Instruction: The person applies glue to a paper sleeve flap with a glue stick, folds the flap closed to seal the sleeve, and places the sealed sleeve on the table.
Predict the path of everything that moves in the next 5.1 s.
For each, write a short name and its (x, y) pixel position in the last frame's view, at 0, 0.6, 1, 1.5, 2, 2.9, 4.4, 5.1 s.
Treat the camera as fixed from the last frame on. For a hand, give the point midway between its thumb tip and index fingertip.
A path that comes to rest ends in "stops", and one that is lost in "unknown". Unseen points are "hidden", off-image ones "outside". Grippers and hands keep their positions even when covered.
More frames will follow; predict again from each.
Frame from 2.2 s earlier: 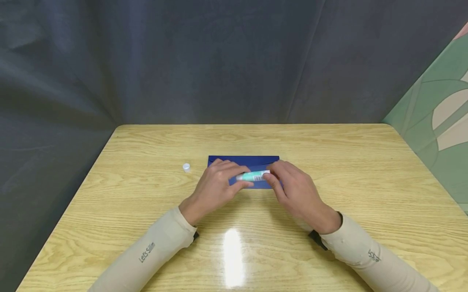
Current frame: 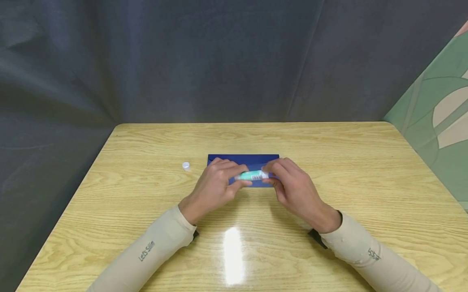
small white glue stick cap: (186, 165) (186, 165) (186, 165) (186, 165) (186, 165) (188, 165) (189, 160) (217, 171)
left hand: (256, 180) (255, 177) (257, 180) (258, 180) (254, 180) (195, 165) (197, 161) (225, 175)

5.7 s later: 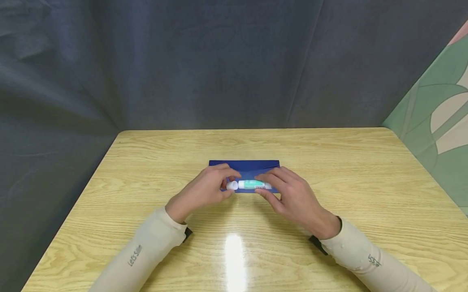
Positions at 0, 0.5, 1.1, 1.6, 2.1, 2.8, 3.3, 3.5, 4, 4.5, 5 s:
small white glue stick cap: (233, 186) (235, 187) (235, 185) (238, 185) (240, 185) (243, 187) stops
left hand: (242, 186) (246, 187) (245, 183) (248, 184) (246, 189) (246, 195) (250, 194) (249, 196) (250, 194) stops

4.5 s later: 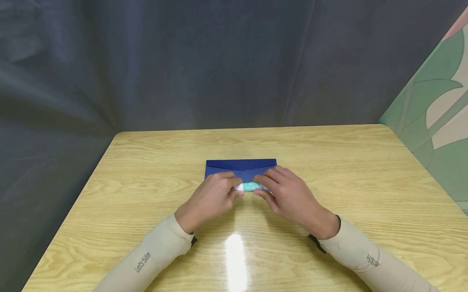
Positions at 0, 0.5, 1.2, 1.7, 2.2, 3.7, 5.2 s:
teal and white glue stick: (253, 187) (255, 187) (254, 191) (256, 188) (269, 181) (287, 172) (286, 173)
small white glue stick cap: (240, 187) (240, 187) (242, 184) (244, 185) (258, 178) (282, 165) (283, 163)
right hand: (260, 187) (262, 188) (261, 194) (264, 191) (275, 182) (295, 176) (291, 178)

